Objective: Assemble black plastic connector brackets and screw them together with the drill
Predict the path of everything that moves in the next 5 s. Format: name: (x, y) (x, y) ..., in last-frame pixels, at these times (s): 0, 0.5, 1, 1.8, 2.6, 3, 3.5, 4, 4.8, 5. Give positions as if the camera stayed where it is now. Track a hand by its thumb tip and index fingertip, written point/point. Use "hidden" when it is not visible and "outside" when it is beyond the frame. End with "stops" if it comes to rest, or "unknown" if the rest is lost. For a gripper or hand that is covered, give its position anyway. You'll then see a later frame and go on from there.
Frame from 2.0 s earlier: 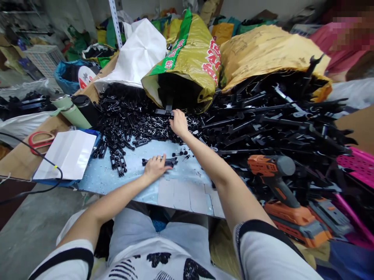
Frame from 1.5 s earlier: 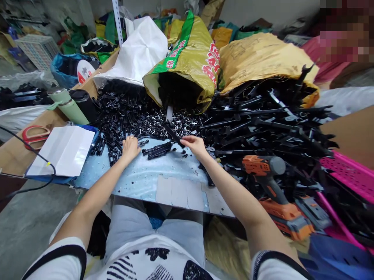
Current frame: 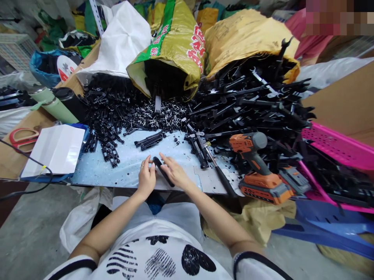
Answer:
black plastic channel bracket: (164, 171) (155, 168) (153, 170) (161, 170) (161, 170) (160, 171) (160, 169) (159, 171) (153, 168) (152, 169)
short black plastic link: (150, 163) (149, 181) (150, 180) (152, 179) (151, 178) (152, 179) hidden hidden hidden hidden
long black forked arm: hidden (201, 148) (182, 178) (183, 175) (183, 175) (178, 176) (187, 175) (184, 175) (177, 171) (184, 169)
left hand: (152, 165)/(153, 153) (156, 170)/(161, 166) (165, 176)/(166, 166) (180, 150)/(178, 147) (144, 167)/(143, 162) (146, 173)/(150, 167) (170, 181)/(168, 168) (169, 179)/(167, 167) (158, 162)/(150, 167) (159, 163)/(151, 168)
right hand: (167, 162)/(164, 151) (201, 143)/(204, 140) (175, 182)/(178, 178) (181, 146)/(181, 146) (175, 163)/(173, 162) (177, 169)/(174, 172) (176, 178)/(173, 169) (177, 179)/(181, 169) (168, 176)/(173, 165) (165, 175)/(166, 163)

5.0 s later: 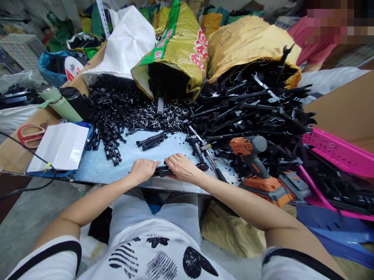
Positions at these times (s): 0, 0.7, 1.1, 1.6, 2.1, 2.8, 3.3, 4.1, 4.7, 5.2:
black folded bracket assembly: (153, 143) (153, 143) (153, 144) (159, 138) stops
black plastic channel bracket: (153, 169) (167, 232) (150, 165) (161, 146) stops
long black forked arm: (184, 169) (187, 231) (160, 167) hidden hidden hidden hidden hidden hidden hidden
black plastic channel bracket: (161, 103) (161, 103) (161, 103) (161, 101) (165, 166) (163, 164) (173, 164) (175, 165) (164, 163) (165, 162)
short black plastic link: hidden hidden hidden hidden (134, 147) (145, 152) (138, 156) (155, 162) (157, 164) (158, 162)
left hand: (160, 162)/(152, 167) (157, 228)/(165, 215) (157, 174)/(157, 160) (150, 135)/(149, 130) (133, 149)/(133, 149) (148, 153)/(149, 148) (141, 157)/(141, 150) (155, 162)/(156, 156) (158, 166)/(160, 155) (158, 163)/(161, 151)
right hand: (165, 175)/(166, 163) (189, 220)/(174, 213) (151, 146)/(149, 140) (157, 106)/(164, 98) (173, 168)/(168, 160) (162, 155)/(159, 148) (174, 171)/(166, 169) (171, 158)/(170, 150) (164, 167)/(163, 152) (163, 167)/(165, 149)

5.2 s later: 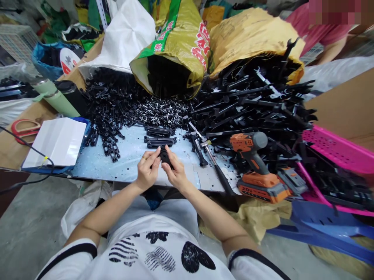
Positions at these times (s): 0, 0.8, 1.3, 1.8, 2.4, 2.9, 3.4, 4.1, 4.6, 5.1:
black plastic channel bracket: (165, 156) (160, 153) (157, 168) (156, 159) (155, 167) (155, 168) (153, 170) (150, 162) stops
short black plastic link: (158, 156) (152, 150) (150, 161) (148, 170) hidden hidden hidden (144, 170) stops
long black forked arm: hidden (198, 149) (196, 144) (186, 162) (180, 176) (181, 176) (180, 174) (174, 165) stops
left hand: (157, 157)/(160, 146) (154, 151)/(156, 144) (152, 171)/(155, 160) (156, 159)/(159, 154) (171, 181)/(169, 165) (173, 182)/(169, 165) (171, 179)/(166, 169) (146, 115)/(146, 115) (135, 136)/(136, 135) (135, 158)/(135, 160)
right hand: (163, 162)/(165, 144) (157, 157)/(160, 143) (200, 151)/(201, 145) (184, 166)/(182, 162) (177, 179)/(180, 176) (178, 180)/(182, 177) (178, 176)/(182, 173) (170, 160)/(171, 154) (174, 116)/(172, 113) (169, 150)/(172, 150)

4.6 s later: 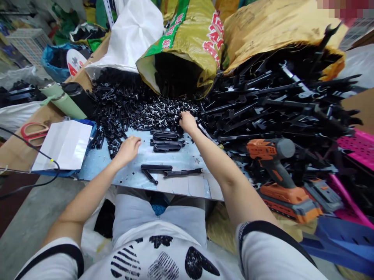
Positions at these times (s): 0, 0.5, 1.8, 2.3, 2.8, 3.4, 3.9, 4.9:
black plastic channel bracket: (157, 168) (157, 168) (158, 169) (158, 170) (157, 171) (177, 242) (170, 169) (163, 152)
long black forked arm: (183, 173) (183, 173) (183, 172) (181, 172) (180, 171) (205, 253) (181, 172) hidden
left hand: (141, 142)/(142, 140) (140, 165)/(140, 167) (165, 178)/(164, 165) (170, 177)/(165, 168) (171, 179)/(166, 169) (166, 222)/(170, 218) (180, 183)/(180, 166) (162, 175)/(164, 168)
right hand: (182, 120)/(180, 116) (177, 158)/(180, 158) (175, 177)/(171, 164) (176, 176)/(169, 165) (176, 178)/(169, 169) (211, 242)/(201, 228) (189, 154)/(188, 150) (141, 134)/(141, 131)

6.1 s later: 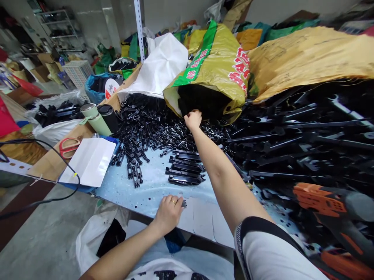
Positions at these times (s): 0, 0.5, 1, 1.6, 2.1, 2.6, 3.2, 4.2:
black plastic channel bracket: (190, 114) (212, 193) (205, 215) (191, 210) (187, 206) (183, 202) (179, 207) (185, 207)
short black plastic link: (182, 204) (179, 203) (188, 207) (173, 200) hidden hidden hidden (174, 216)
long black forked arm: hidden hidden hidden hidden (229, 172) (211, 229) (222, 226) (221, 227)
left hand: (182, 207)/(183, 199) (180, 207)/(181, 199) (195, 214)/(197, 200) (180, 206)/(182, 191) (182, 207)/(191, 203) (193, 211)/(196, 204) (203, 228)/(198, 209) (159, 150)/(160, 147)
right hand: (187, 116)/(187, 117) (206, 197)/(205, 182) (205, 214)/(198, 194) (205, 191)/(205, 178) (227, 170)/(221, 169) (210, 232)/(208, 222) (208, 227)/(212, 223) (216, 176)/(215, 174)

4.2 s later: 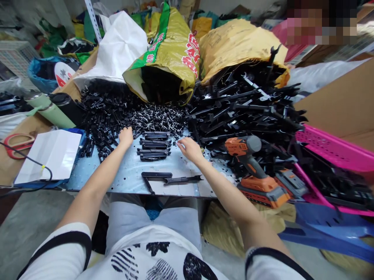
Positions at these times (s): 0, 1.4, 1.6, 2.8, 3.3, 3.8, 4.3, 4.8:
black plastic channel bracket: (157, 176) (157, 175) (157, 175) (172, 222) (167, 201) (151, 163) stops
long black forked arm: (183, 180) (183, 180) (179, 181) (189, 225) (176, 204) (160, 163) hidden hidden
black plastic channel bracket: hidden hidden hidden hidden hidden hidden (157, 94) (172, 156)
short black plastic link: hidden (130, 139) (130, 139) (130, 139) (130, 139) (130, 139) (131, 135) (143, 168)
left hand: (129, 134)/(131, 131) (141, 172)/(142, 176) (143, 174)/(146, 174) (164, 205)/(161, 203) (165, 213)/(168, 185) (157, 166)/(154, 155) (134, 136)/(133, 132) (146, 168)/(144, 163)
right hand: (176, 145)/(177, 144) (174, 174)/(171, 171) (173, 173)/(169, 171) (191, 208)/(190, 205) (165, 175)/(161, 160) (161, 109)/(162, 106) (161, 94)/(160, 97) (169, 158)/(167, 151)

